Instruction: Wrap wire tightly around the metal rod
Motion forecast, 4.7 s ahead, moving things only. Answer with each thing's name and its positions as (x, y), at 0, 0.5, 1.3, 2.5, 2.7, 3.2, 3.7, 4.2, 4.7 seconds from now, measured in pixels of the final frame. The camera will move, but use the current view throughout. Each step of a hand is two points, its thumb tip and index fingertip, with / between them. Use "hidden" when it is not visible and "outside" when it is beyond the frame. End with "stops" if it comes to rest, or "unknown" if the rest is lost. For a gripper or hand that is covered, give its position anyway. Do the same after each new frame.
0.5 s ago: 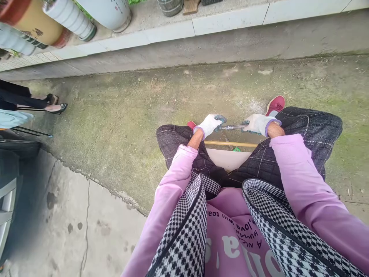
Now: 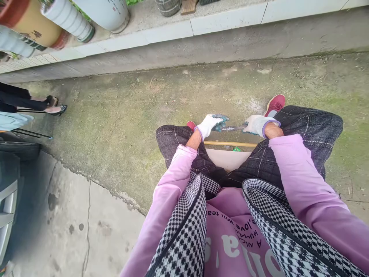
metal rod with wire coil: (232, 129) (230, 120) (220, 112) (228, 121) (229, 122) (229, 103) (238, 127) (232, 104) (225, 128)
left hand: (226, 122)/(228, 121) (226, 125)/(233, 121) (224, 111)/(223, 110) (221, 126)/(221, 126) (228, 129)/(229, 127) (222, 125)/(224, 124) (220, 119)/(220, 121) (219, 123)/(221, 122) (215, 122)/(215, 121)
right hand: (239, 131)/(246, 131) (233, 125)/(236, 126) (228, 121)/(231, 123) unknown

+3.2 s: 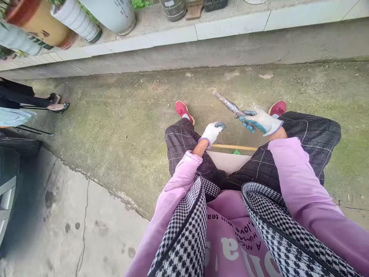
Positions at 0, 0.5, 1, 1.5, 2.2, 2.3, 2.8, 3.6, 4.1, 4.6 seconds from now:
metal rod with wire coil: (231, 106) (239, 130) (233, 107) (227, 131) (230, 126) (229, 122) (226, 129) (226, 109) (228, 136) (230, 126)
short bare rod: hidden hidden hidden hidden hidden hidden hidden (224, 141) (219, 140) (215, 140)
left hand: (223, 128)/(225, 127) (222, 122)/(222, 124) (221, 125)/(222, 125) (216, 125)/(217, 124) (223, 126)/(222, 126) (225, 121)/(223, 120) (225, 125)/(224, 121) (224, 128)/(227, 126) (220, 131)/(221, 132) (223, 128)/(225, 128)
right hand: (234, 120)/(236, 120) (249, 134)/(251, 134) (238, 120)/(239, 120) (237, 140)/(240, 139) (240, 131)/(242, 131) (238, 129)/(240, 130) (230, 133)/(230, 134) (227, 122)/(231, 122) (240, 142)/(243, 140) (238, 131)/(241, 132)

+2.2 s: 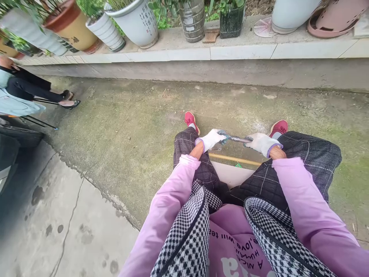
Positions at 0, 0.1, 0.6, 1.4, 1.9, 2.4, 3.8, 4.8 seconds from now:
metal rod with wire coil: (235, 138) (235, 135) (231, 141) (233, 123) (233, 148) (235, 138) (234, 145) (232, 129)
short bare rod: hidden hidden hidden (229, 152) (224, 152) (220, 151) (218, 151) (215, 152)
right hand: (245, 144)/(247, 145) (243, 142)/(244, 143) (235, 146)/(235, 146) (234, 135)/(237, 135) (245, 155)/(248, 154) (243, 145)/(245, 145) (245, 151)/(247, 151) (235, 141)/(237, 141)

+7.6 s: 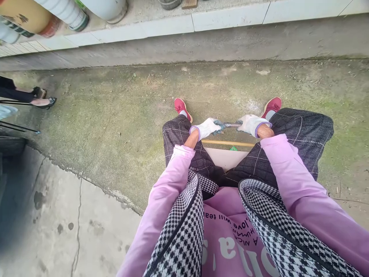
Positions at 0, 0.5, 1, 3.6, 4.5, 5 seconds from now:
metal rod with wire coil: (227, 125) (226, 107) (221, 113) (226, 126) (224, 120) (225, 132)
short bare rod: hidden (215, 134) (216, 131) (206, 137) stops
left hand: (222, 130)/(224, 129) (222, 126)/(227, 123) (226, 118)/(223, 116) (222, 129)/(225, 128) (219, 126)/(219, 125) (217, 125)/(217, 124)
right hand: (231, 130)/(237, 128) (226, 120)/(231, 120) (226, 125)/(229, 122) (231, 133)/(235, 132) (229, 130)/(233, 127) (232, 139)/(236, 136)

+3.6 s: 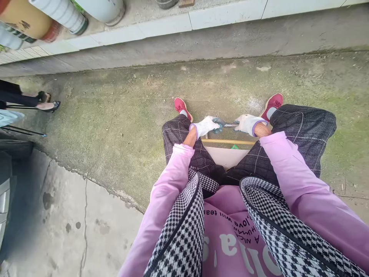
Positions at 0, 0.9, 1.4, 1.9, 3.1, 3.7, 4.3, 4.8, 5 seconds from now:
metal rod with wire coil: (226, 125) (223, 118) (225, 130) hidden (224, 59) (225, 53) (218, 53) (220, 74) (222, 97)
short bare rod: (206, 136) (208, 136) (206, 136) hidden (204, 112) (203, 109) (203, 107) (201, 105) (198, 106)
left hand: (222, 128)/(225, 126) (219, 124)/(219, 123) (217, 123)/(217, 123) unknown

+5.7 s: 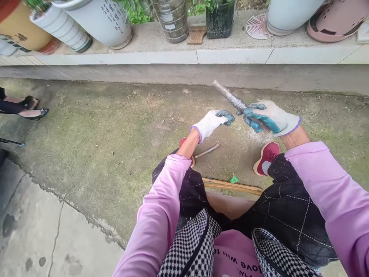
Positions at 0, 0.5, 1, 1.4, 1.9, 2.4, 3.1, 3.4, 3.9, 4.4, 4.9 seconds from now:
metal rod with wire coil: (234, 100) (234, 137) (233, 111) (231, 106) (231, 136) (230, 106) (233, 138) (233, 116) (233, 99) (233, 136) (230, 104)
short bare rod: (207, 152) (210, 155) (210, 154) (210, 154) (213, 155) (212, 154) (212, 154) (213, 155) (219, 156) (219, 155) (220, 152)
left hand: (232, 119)/(232, 120) (226, 128)/(228, 129) (235, 128)/(236, 127) (226, 129)/(228, 128) (223, 126)/(225, 127) (229, 123)/(231, 121) (223, 127)/(224, 129) (226, 126)/(230, 126) (232, 125)/(231, 124) (224, 125)/(224, 125) (230, 119)/(231, 115)
right hand: (235, 114)/(242, 118) (244, 140)/(249, 142) (240, 119)/(245, 122) (233, 118)/(241, 120) (240, 139)/(246, 140) (230, 115)/(235, 118) (242, 142)/(249, 141) (237, 126)/(243, 129) (234, 111)/(242, 116) (239, 140)/(246, 141) (229, 115)/(238, 120)

